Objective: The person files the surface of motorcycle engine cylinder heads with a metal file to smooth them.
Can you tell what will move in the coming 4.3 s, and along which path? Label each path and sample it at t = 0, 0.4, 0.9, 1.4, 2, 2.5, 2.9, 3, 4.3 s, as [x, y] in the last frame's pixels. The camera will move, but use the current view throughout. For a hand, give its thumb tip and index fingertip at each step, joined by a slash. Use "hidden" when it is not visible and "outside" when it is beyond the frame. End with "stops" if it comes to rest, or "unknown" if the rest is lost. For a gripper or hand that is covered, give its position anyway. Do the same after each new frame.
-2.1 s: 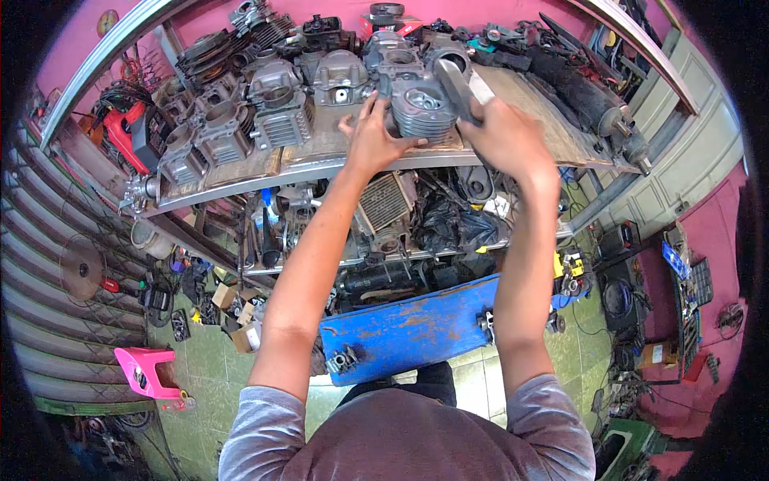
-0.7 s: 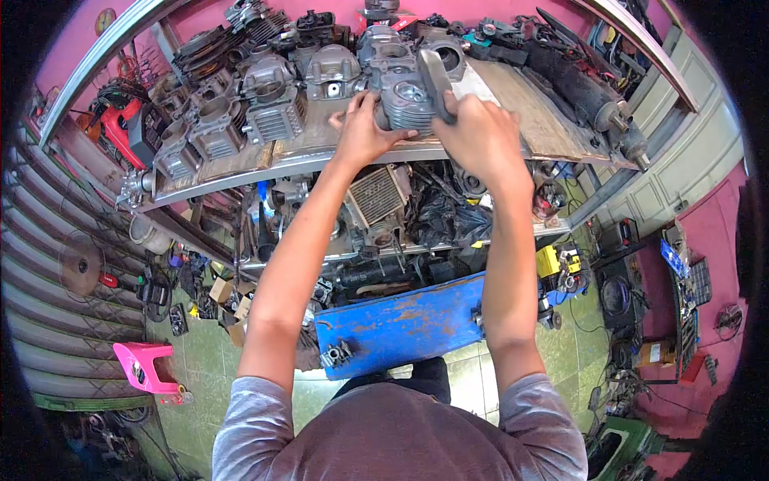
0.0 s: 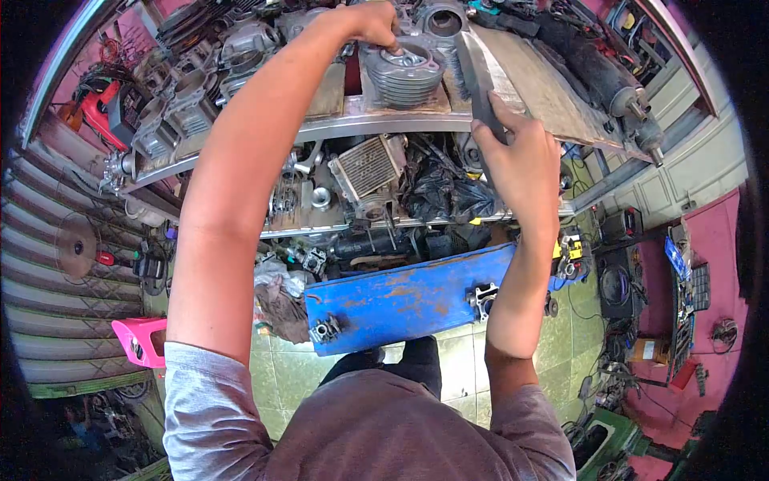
long flat gray file-like hand tool: [479, 84] [500, 93] [498, 95] [472, 101] [451, 92] [469, 119] [446, 111] [433, 111] [426, 106]
finned gray engine cylinder: [404, 72] [420, 60] [395, 50] [398, 54] [404, 61] [425, 85] [413, 83] [404, 82] [407, 93]
left hand: [391, 47]/[378, 40] [410, 50]/[416, 18] [384, 45]/[380, 12] [391, 56]/[368, 23] [403, 99]/[382, 34] [408, 114]/[411, 59] [385, 110]/[402, 64] [380, 110]/[396, 65] [391, 111]/[398, 68]
right hand: [480, 128]/[496, 99] [501, 136]/[516, 110] [496, 146]/[510, 115] [468, 153]/[485, 115] [438, 152]/[457, 110] [451, 179]/[476, 139] [430, 164]/[453, 127] [422, 163]/[438, 128] [417, 157]/[425, 138]

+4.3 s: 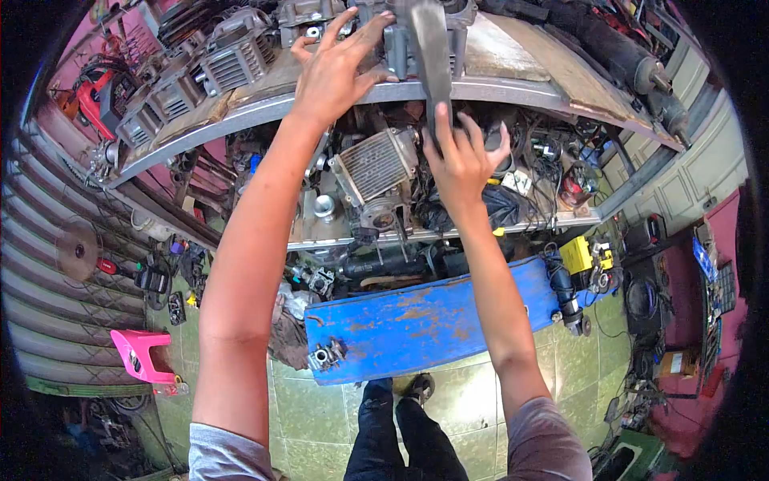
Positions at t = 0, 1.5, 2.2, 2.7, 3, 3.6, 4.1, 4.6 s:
long flat gray file-like hand tool: [434, 66] [453, 123] [457, 132] outside outside [394, 3] [425, 6] [471, 16]
finned gray engine cylinder: [408, 48] [423, 42] [418, 32] [403, 25] [416, 24] [404, 35] [406, 29] [419, 32]
left hand: [393, 75]/[394, 17] [391, 74]/[392, 15] [404, 71]/[383, 13] [406, 71]/[377, 40] [404, 71]/[377, 41] [410, 69]/[377, 44] [412, 68]/[378, 38] [415, 75]/[379, 41]
right hand: [428, 133]/[436, 102] [438, 183]/[452, 148] [444, 197]/[466, 157] [391, 27]/[386, 3] [389, 31]/[391, 3] [425, 47]/[414, 6] [428, 69]/[432, 26] [466, 22]/[484, 16]

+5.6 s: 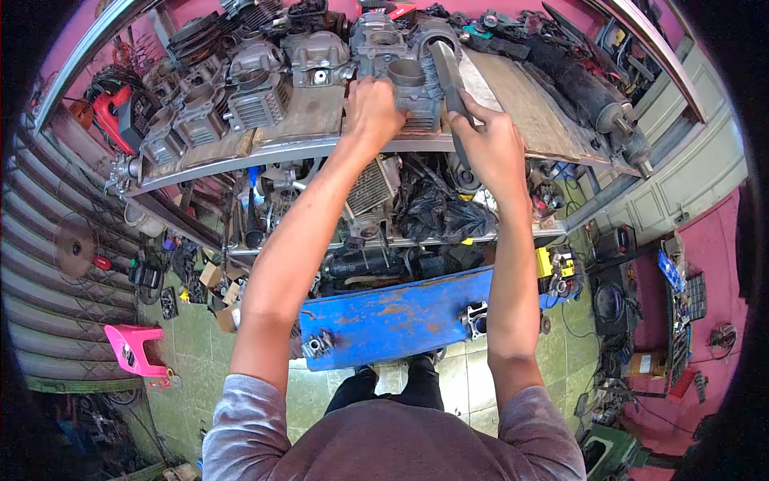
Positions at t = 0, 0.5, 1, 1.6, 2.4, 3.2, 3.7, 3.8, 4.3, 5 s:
long flat gray file-like hand tool: [452, 96] [424, 62] [415, 94] [436, 93] [481, 97] [473, 80] [479, 92] stops
finned gray engine cylinder: [412, 94] [406, 80] [404, 91] [405, 81] [408, 84] [409, 86] [406, 85] [400, 81] [310, 92] [301, 102]
left hand: [404, 117]/[389, 91] [401, 112]/[391, 97] [398, 124]/[391, 109] [403, 112]/[392, 100] [411, 109]/[388, 92] [395, 118]/[387, 83] [395, 108]/[384, 80] [392, 107]/[378, 82] [309, 115]/[295, 88] [297, 120]/[305, 85]
right hand: [453, 117]/[464, 96] [420, 110]/[434, 74] [412, 157]/[424, 115] [425, 149]/[439, 110] [469, 136]/[482, 109] [475, 92]/[492, 69] [426, 106]/[427, 79] [421, 105]/[424, 78] [336, 110]/[341, 83] [347, 109]/[321, 87]

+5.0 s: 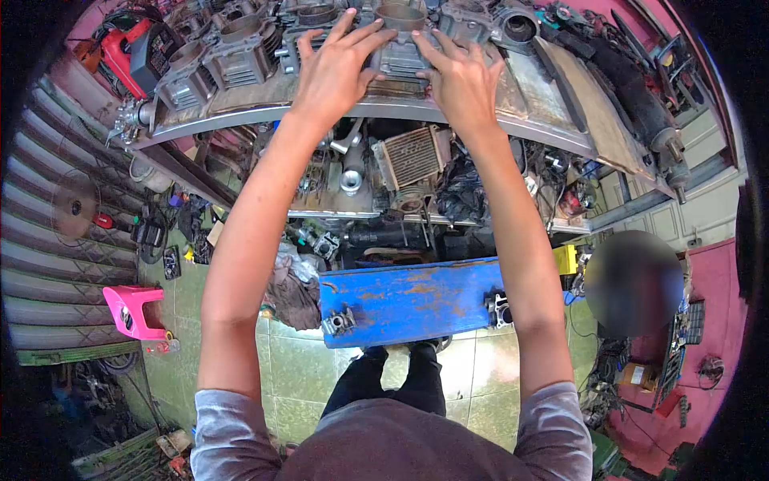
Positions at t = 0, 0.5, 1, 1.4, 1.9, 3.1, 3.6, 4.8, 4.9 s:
finned gray engine cylinder: [400, 48] [397, 54] [399, 65] [397, 35] stops
smooth-sided silver engine cylinder: [500, 309] [500, 309] [500, 309] [500, 309] [498, 306] [490, 280] [490, 283] [517, 139] [516, 96]
left hand: [373, 71]/[394, 32] [365, 64]/[384, 28] [369, 57]/[376, 22] [502, 186]/[510, 176] [507, 320]/[507, 307] [492, 291]/[498, 283] [489, 288]/[495, 267] [501, 189]/[544, 150] [498, 141]/[539, 97]
right hand: [436, 70]/[413, 38] [421, 62]/[410, 36] [422, 66]/[418, 27] [528, 193]/[526, 181] [514, 316]/[514, 305] [508, 296]/[510, 280] [509, 291]/[514, 265] [563, 200]/[589, 162] [558, 154]/[579, 111]

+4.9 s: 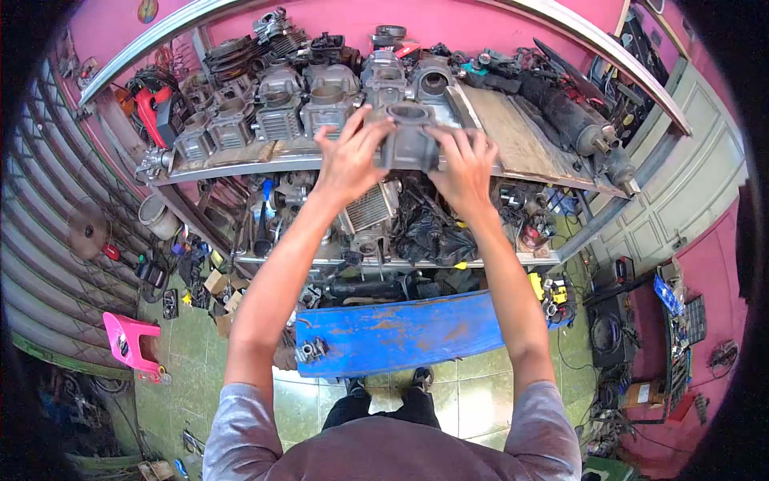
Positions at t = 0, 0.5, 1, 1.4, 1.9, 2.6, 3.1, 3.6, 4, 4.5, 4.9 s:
long flat gray file-like hand tool: [466, 112] [466, 112] [465, 110] [465, 112] [417, 141] [405, 144] [415, 134] [411, 139] [408, 162] [437, 152] [406, 142]
smooth-sided silver engine cylinder: [410, 137] [400, 121] [401, 122] [400, 122] [394, 118] [390, 100] [394, 110] [397, 109] stops
left hand: [382, 169]/[394, 130] [383, 151]/[386, 110] [382, 155]/[385, 117] [385, 151]/[378, 109] [367, 144]/[374, 120] [370, 110]/[369, 99] [377, 116]/[379, 102] stops
right hand: [436, 169]/[430, 130] [427, 146]/[418, 112] [463, 128]/[480, 112] [466, 135]/[482, 139] [413, 188]/[429, 157] [397, 184]/[408, 149] [402, 180]/[416, 148] [405, 184]/[414, 154] [401, 208]/[412, 179] [417, 197]/[437, 169] [396, 189]/[408, 157]

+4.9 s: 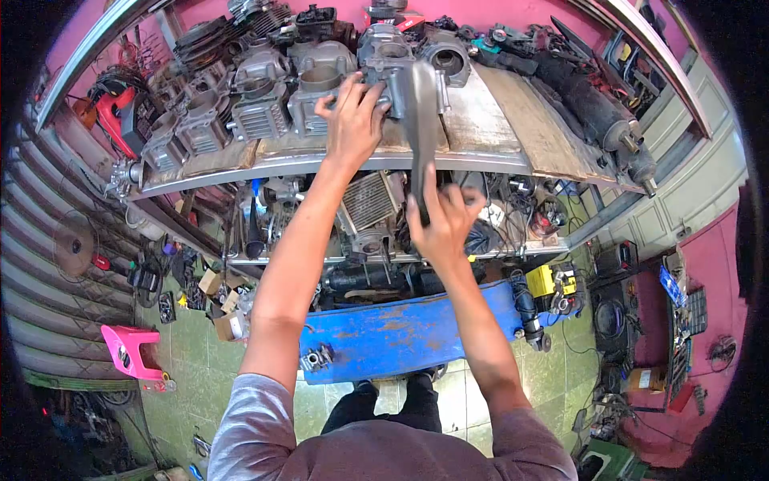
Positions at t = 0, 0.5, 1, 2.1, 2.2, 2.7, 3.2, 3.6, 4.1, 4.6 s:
long flat gray file-like hand tool: [423, 138] [426, 147] [434, 171] [464, 139] [461, 141] [437, 110] [432, 172] [426, 163] [413, 110] [400, 162]
smooth-sided silver engine cylinder: [416, 98] [414, 95] [417, 95] [417, 104] [418, 105] [424, 106] [428, 109] stops
right hand: [413, 199]/[431, 162] [419, 203]/[436, 170] [427, 224]/[445, 191] [454, 195]/[475, 156] [449, 197]/[470, 159] [432, 164]/[449, 123] [426, 225]/[439, 184] [418, 216]/[433, 173] [409, 169]/[427, 122] [401, 223]/[411, 179]

